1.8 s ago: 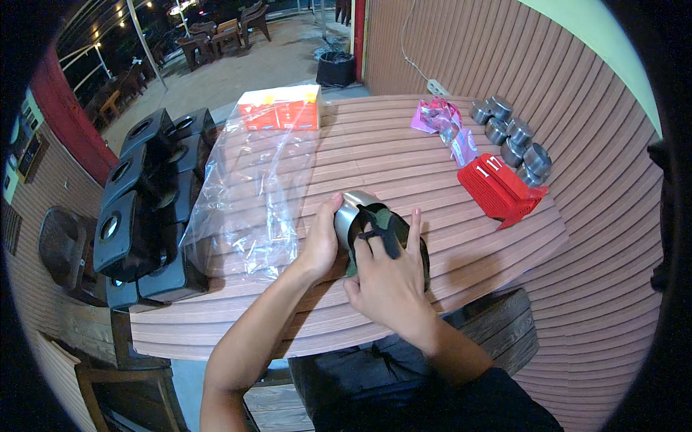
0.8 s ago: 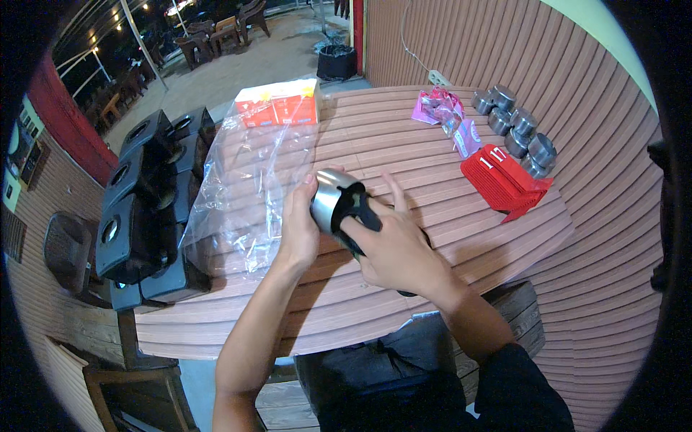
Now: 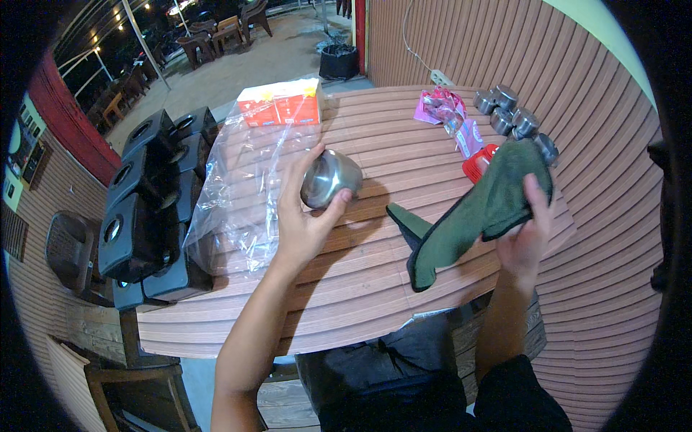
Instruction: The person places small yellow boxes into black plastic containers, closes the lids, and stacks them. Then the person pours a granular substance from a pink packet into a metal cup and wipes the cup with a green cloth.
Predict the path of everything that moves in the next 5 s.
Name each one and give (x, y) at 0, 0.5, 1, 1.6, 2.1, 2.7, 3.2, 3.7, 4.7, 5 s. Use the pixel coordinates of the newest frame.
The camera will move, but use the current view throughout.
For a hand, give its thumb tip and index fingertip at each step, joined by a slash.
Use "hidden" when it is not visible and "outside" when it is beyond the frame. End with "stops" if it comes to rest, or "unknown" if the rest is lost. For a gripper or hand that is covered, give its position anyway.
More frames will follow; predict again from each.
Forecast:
stainless steel cup: (331, 179) (333, 190) (329, 193) (329, 193) (345, 197) (331, 208) (352, 217) (352, 221) stops
green and black cloth: (481, 211) (571, 205) (430, 227) (433, 255) (403, 282) (408, 286) (372, 311) (370, 320) stops
left hand: (356, 203)/(328, 151) (349, 203)/(337, 166) (399, 246)/(371, 172) (386, 272)/(378, 287) (355, 211)/(333, 167) (285, 173)/(355, 174) (316, 190)/(365, 184) (315, 181)/(373, 190) (316, 193)/(358, 183) (306, 200)/(357, 183)
right hand: (529, 178)/(520, 154) (589, 218)/(601, 192) (462, 223)/(437, 197) (441, 278)/(427, 286) (453, 217)/(458, 222) (446, 240)/(467, 175) (345, 282)/(354, 210) (348, 273)/(344, 232) (357, 271)/(358, 239) (350, 300)/(325, 241)

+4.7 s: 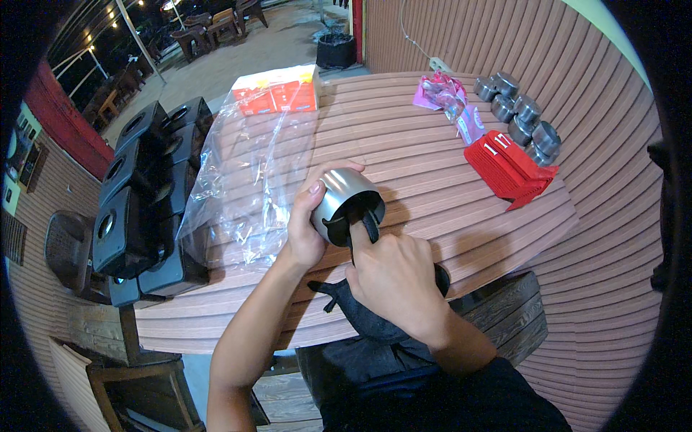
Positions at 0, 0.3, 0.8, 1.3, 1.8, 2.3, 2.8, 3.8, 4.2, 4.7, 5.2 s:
stainless steel cup: (347, 203) (345, 208) (331, 185) (385, 222) (413, 240) (400, 250) (408, 249) (406, 228) (405, 220) (399, 220) (405, 242)
green and black cloth: (371, 313) (375, 315) (408, 286) (473, 235) (581, 282) (454, 237) (455, 235) (441, 237) (445, 263) (451, 239) (457, 248)
left hand: (313, 180)/(357, 169) (302, 187)/(356, 168) (297, 162)/(333, 149) (394, 258)/(389, 177) (403, 284)/(405, 193) (396, 277)/(393, 217) (399, 278)/(399, 217) (394, 269)/(383, 174) (378, 253)/(370, 165) (400, 265)/(382, 177) (406, 281)/(406, 213)
right hand: (358, 261)/(358, 228) (350, 291)/(324, 230) (442, 250)/(434, 183) (522, 244)/(545, 185) (559, 243)/(570, 219) (374, 303)/(385, 241) (413, 259)/(409, 228) (377, 305)/(379, 246) (415, 239)/(419, 199) (435, 258)/(424, 220) (399, 282)/(414, 216)

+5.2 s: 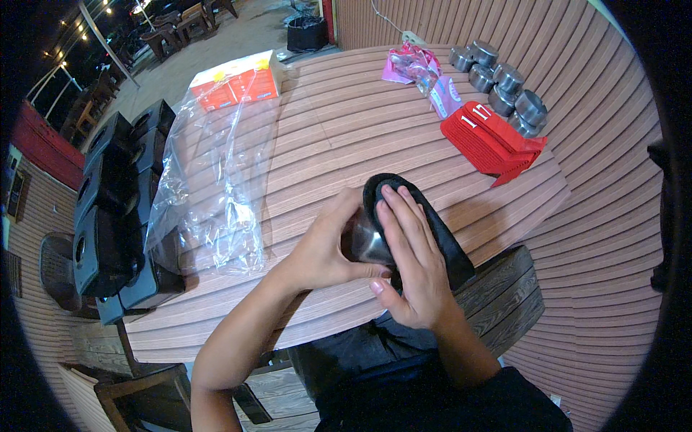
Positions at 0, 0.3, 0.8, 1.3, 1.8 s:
stainless steel cup: (368, 238) (373, 232) (366, 225) (359, 239) (366, 221)
left hand: (384, 272)/(377, 198) (387, 272)/(373, 199) (373, 256)/(358, 183) (369, 235)/(346, 201) (366, 254)/(365, 188)
right hand: (372, 276)/(383, 203) (365, 248)/(381, 181) (367, 265)/(369, 187) (373, 284)/(366, 195) (384, 260)/(379, 179)

